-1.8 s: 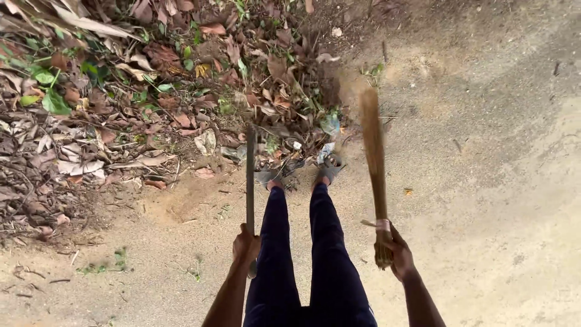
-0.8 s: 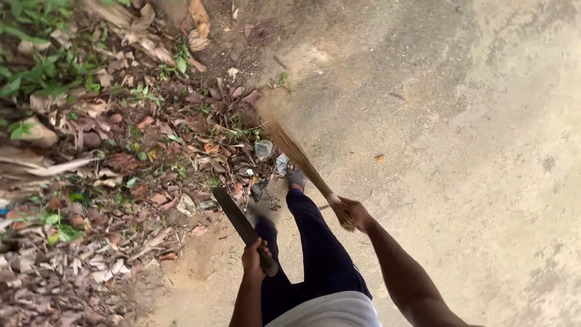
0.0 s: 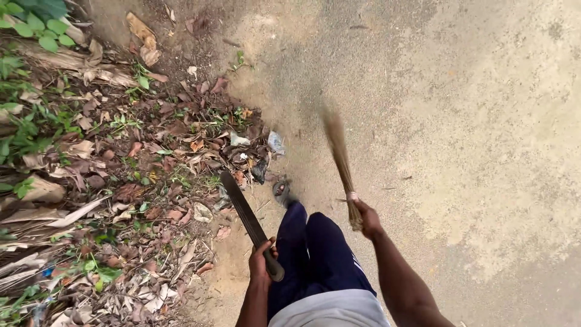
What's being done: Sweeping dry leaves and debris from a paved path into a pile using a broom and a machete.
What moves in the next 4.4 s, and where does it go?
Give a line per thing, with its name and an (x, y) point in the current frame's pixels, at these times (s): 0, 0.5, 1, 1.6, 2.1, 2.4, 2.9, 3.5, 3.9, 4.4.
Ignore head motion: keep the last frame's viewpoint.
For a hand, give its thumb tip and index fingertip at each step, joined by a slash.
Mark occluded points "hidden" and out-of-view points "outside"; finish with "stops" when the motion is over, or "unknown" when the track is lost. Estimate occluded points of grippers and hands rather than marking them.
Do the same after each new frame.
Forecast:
straw hand broom: (341, 165) (338, 169) (385, 51) outside outside outside outside outside outside outside
machete: (250, 223) (270, 195) (293, 106) (309, 78) (276, 43) outside outside outside outside outside
blue and white plastic wrapper: (276, 143) (237, 141) stops
left hand: (269, 243)/(269, 239) (288, 221)/(293, 209) (313, 116)/(317, 110) (320, 87)/(326, 82) (292, 42)/(291, 48) (279, 0)/outside outside outside outside outside
right hand: (354, 200)/(349, 199) (360, 221)/(346, 217) (361, 85)/(356, 87) (383, 23)/(378, 32) outside outside outside outside outside outside

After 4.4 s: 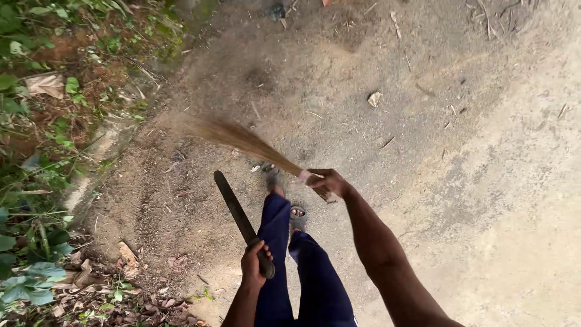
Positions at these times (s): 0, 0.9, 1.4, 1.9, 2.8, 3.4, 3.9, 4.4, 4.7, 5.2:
straw hand broom: (263, 153) (186, 135) (234, 81) (160, 276) outside (158, 310) outside outside outside outside
machete: (242, 223) (233, 205) (247, 273) (237, 285) outside outside outside outside outside (139, 264)
left hand: (261, 242)/(261, 240) (257, 205)/(259, 211) (267, 256)/(273, 256) (247, 272)/(252, 277) outside/(223, 323) outside outside outside outside outside
right hand: (314, 180)/(309, 167) (250, 131)/(244, 122) (234, 101)/(251, 101) (188, 263)/(189, 251) (163, 312)/(164, 304) (168, 301)/(165, 297) outside outside outside (166, 276)/(162, 265)

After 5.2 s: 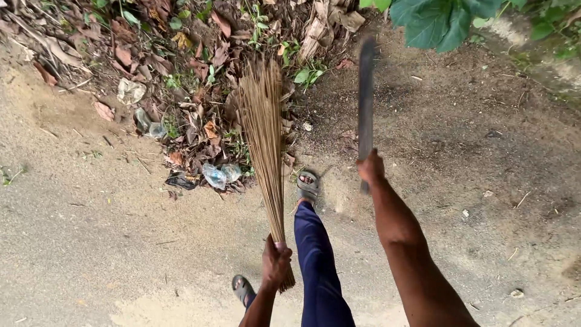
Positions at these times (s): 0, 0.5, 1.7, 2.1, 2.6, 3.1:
straw hand broom: (269, 168) (276, 153) (195, 174) (129, 211) (135, 198) (161, 163)
machete: (366, 116) (375, 105) (291, 165) (288, 192) (273, 188) (290, 101)
left hand: (289, 253)/(279, 236) (290, 243)/(277, 225) (242, 253)/(227, 243) (184, 283)/(170, 280) (168, 246)/(156, 243) (202, 193)/(182, 187)
right hand: (362, 161)/(372, 150) (358, 153)/(363, 145) (302, 200)/(307, 190) (296, 228)/(301, 224) (281, 226)/(287, 210) (301, 124)/(304, 123)

